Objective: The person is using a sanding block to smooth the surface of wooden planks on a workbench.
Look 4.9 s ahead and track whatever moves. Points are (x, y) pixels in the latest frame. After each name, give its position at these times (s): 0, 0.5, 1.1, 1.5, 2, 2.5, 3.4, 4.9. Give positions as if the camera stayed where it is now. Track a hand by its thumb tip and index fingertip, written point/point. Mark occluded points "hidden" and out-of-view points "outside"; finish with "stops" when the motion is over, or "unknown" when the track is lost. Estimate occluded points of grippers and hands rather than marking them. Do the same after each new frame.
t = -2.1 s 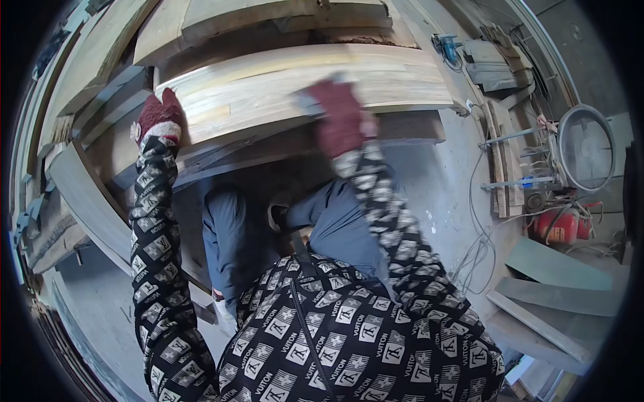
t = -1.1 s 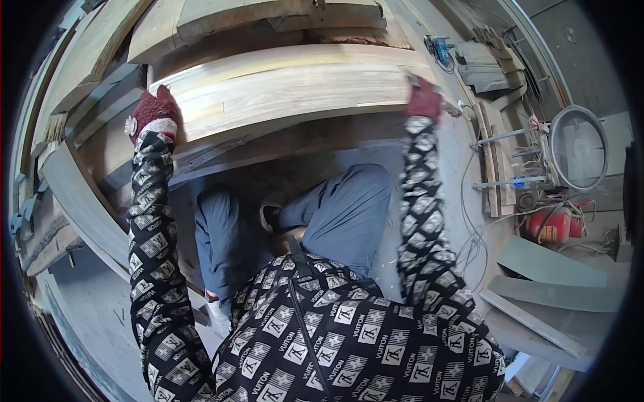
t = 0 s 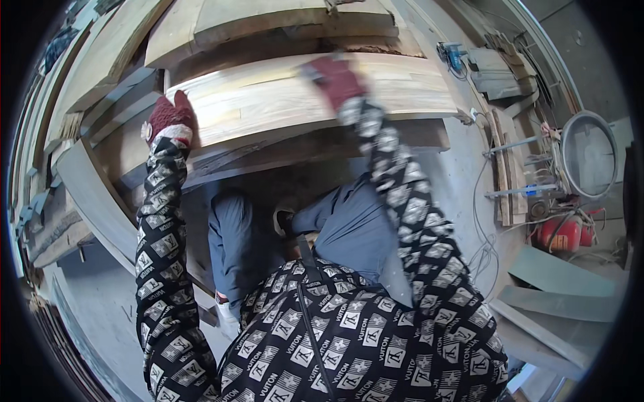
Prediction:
folded blue-gray sandpaper pad: (316, 68) (253, 80) (326, 59) (360, 77) (223, 112) (293, 92) (155, 125) (186, 89)
left hand: (177, 93)/(163, 105) (179, 93)/(162, 104) (178, 92)/(163, 104) (176, 95)/(162, 107) (171, 94)/(157, 96) (260, 138)/(270, 85) (164, 123)/(161, 123) (199, 105)/(199, 99)
right hand: (305, 81)/(305, 69) (280, 83)/(278, 71) (322, 68)/(324, 58) (350, 81)/(349, 69) (228, 128)/(220, 113) (296, 107)/(287, 77) (308, 68)/(316, 52) (308, 66)/(316, 65)

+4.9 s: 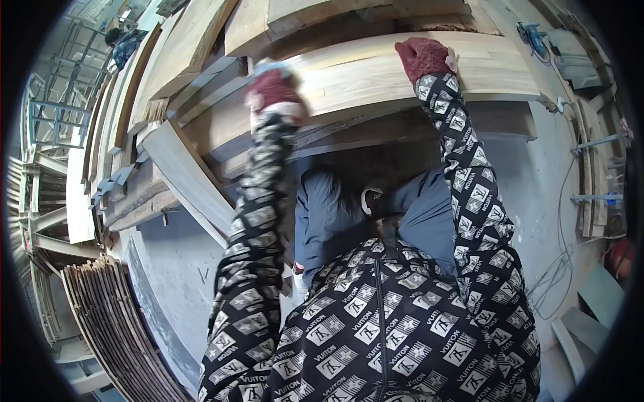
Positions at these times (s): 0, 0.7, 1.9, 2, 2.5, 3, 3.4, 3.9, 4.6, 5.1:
folded blue-gray sandpaper pad: (269, 72) (264, 96) (247, 82) (291, 56) (251, 80) (396, 69) (274, 56) (239, 78) (238, 115) (311, 93)
left hand: (284, 87)/(283, 82) (284, 102)/(280, 95) (260, 90)/(254, 81) (287, 73)/(281, 67) (272, 92)/(270, 80) (390, 96)/(399, 78) (329, 58)/(324, 58) (263, 84)/(260, 74) (266, 119)/(262, 105) (314, 122)/(320, 95)
right hand: (388, 45)/(396, 45) (402, 49)/(405, 34) (441, 41)/(441, 32) (437, 37)/(438, 29) (450, 47)/(451, 38) (453, 49)/(453, 40) (454, 50)/(456, 41) (446, 46)/(447, 36) (456, 44)/(457, 36) (452, 46)/(453, 37)

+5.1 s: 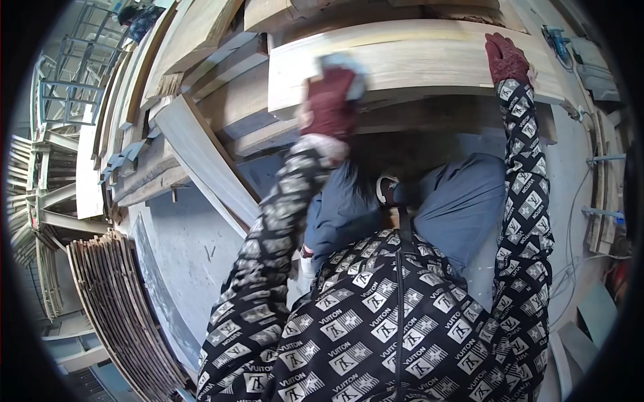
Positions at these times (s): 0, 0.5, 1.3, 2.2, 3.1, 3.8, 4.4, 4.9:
folded blue-gray sandpaper pad: (344, 70) (430, 63) (406, 60) (290, 48) (305, 36) (331, 43) (279, 73) (329, 71)
left hand: (345, 100)/(353, 73) (435, 102)/(444, 77) (395, 92)/(403, 69) (305, 60)/(305, 49) (321, 58)/(316, 43) (358, 58)/(339, 43) (298, 81)/(293, 72) (346, 98)/(344, 72)
right hand: (489, 43)/(490, 34) (493, 43)/(495, 34) (489, 43)/(490, 35) (488, 42)/(489, 34) (483, 38)/(483, 31) (474, 32)/(474, 23) (491, 42)/(491, 33) (493, 42)/(493, 34)

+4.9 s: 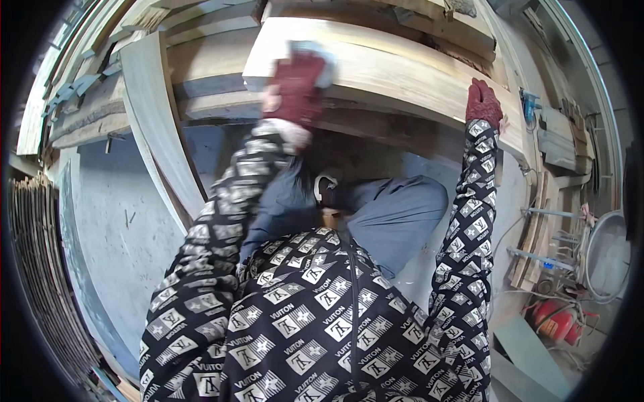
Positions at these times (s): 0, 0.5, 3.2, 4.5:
folded blue-gray sandpaper pad: (312, 58) (403, 78) (401, 67) (398, 51)
left hand: (317, 89)/(326, 64) (398, 114)/(407, 88) (403, 109)/(412, 87) (410, 78)/(405, 62)

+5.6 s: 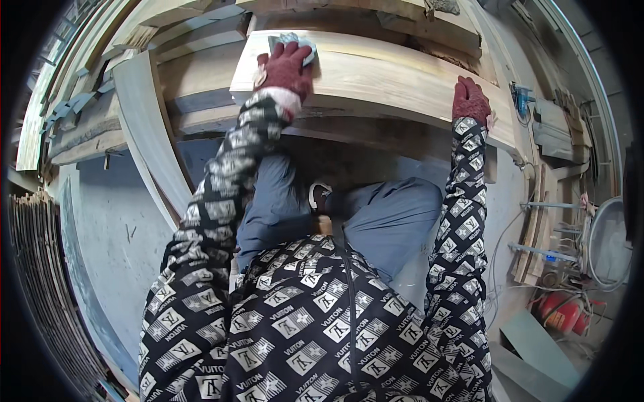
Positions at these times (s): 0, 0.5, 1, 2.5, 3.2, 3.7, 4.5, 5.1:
folded blue-gray sandpaper pad: (293, 46) (354, 71) (369, 74) (312, 72) (370, 78) (486, 104) (381, 53) (427, 60)
left hand: (308, 69)/(311, 48) (353, 109)/(366, 81) (374, 110)/(381, 87) (318, 43)/(328, 26) (306, 38)/(293, 24) (287, 38)/(260, 27) (287, 39)/(263, 28) (297, 36)/(272, 24)
right hand: (460, 85)/(463, 79) (458, 84)/(460, 77) (462, 89)/(463, 83) (315, 88)/(315, 69) (373, 93)/(371, 85) (482, 105)/(489, 105) (377, 52)/(388, 51) (440, 68)/(436, 58)

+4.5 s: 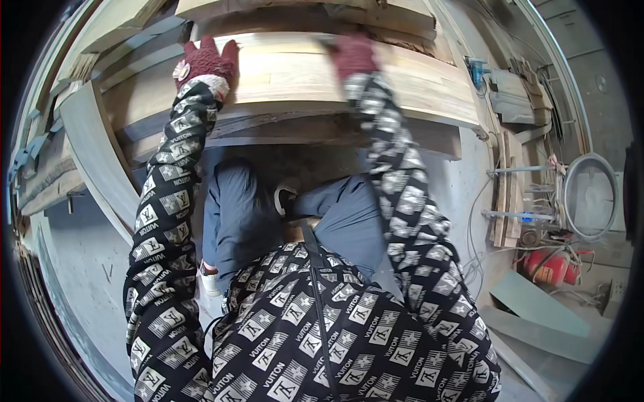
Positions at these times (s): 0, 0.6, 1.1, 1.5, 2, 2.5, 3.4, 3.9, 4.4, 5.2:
folded blue-gray sandpaper pad: (332, 45) (380, 46) (469, 78) (365, 48) (372, 70) (457, 97) (341, 92) (450, 90) (461, 97) (330, 96)
left hand: (232, 43)/(207, 35) (242, 39)/(215, 29) (256, 32)/(230, 22) (229, 44)/(204, 36) (232, 42)/(207, 35) (230, 41)/(203, 34) (230, 41)/(206, 32) (229, 39)/(205, 33) (230, 40)/(207, 32) (234, 45)/(209, 37)
right hand: (328, 45)/(339, 42) (394, 53)/(389, 44) (471, 78)/(470, 75) (353, 56)/(355, 42) (377, 75)/(379, 69) (455, 104)/(457, 99) (362, 102)/(356, 81) (445, 97)/(447, 94) (448, 97)/(449, 95) (344, 113)/(337, 87)

